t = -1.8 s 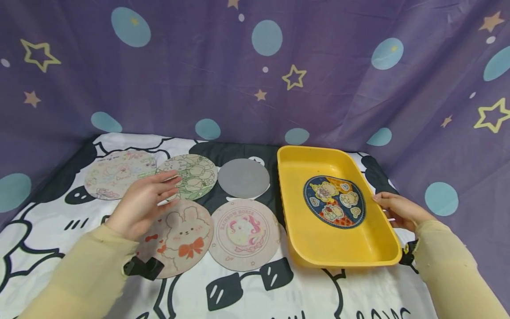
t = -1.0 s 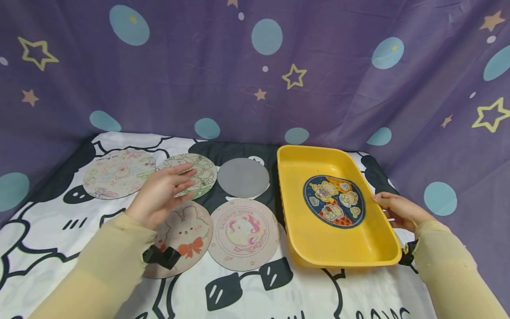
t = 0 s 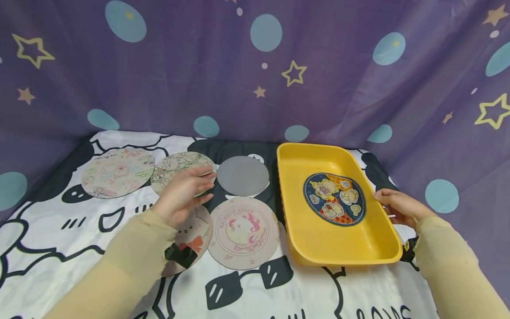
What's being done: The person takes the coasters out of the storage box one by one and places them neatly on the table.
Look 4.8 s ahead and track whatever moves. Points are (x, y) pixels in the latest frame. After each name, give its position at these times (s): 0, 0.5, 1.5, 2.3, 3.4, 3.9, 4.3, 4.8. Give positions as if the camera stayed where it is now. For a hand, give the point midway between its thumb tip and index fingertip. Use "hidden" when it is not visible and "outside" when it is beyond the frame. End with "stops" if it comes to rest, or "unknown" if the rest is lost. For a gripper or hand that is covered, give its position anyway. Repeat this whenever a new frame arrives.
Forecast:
left hand: (206, 172) (221, 172) (253, 161) (301, 160) (309, 172) (306, 175) (305, 178) (304, 179)

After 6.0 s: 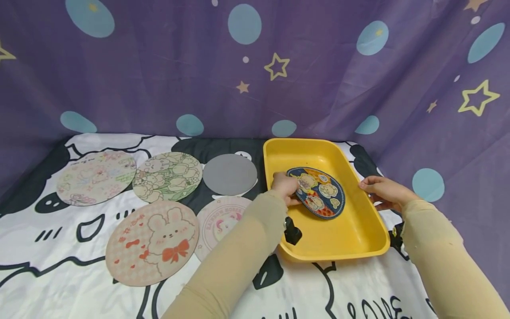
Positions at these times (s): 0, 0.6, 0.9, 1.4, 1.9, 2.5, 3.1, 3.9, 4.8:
dark blue cartoon coaster: (316, 191) (319, 189) (321, 184) (318, 171) (313, 159) (298, 156) (274, 154) (241, 159) (197, 168)
left hand: (287, 180) (295, 179) (298, 175) (292, 162) (283, 151) (265, 146) (238, 148) (201, 156) (154, 166)

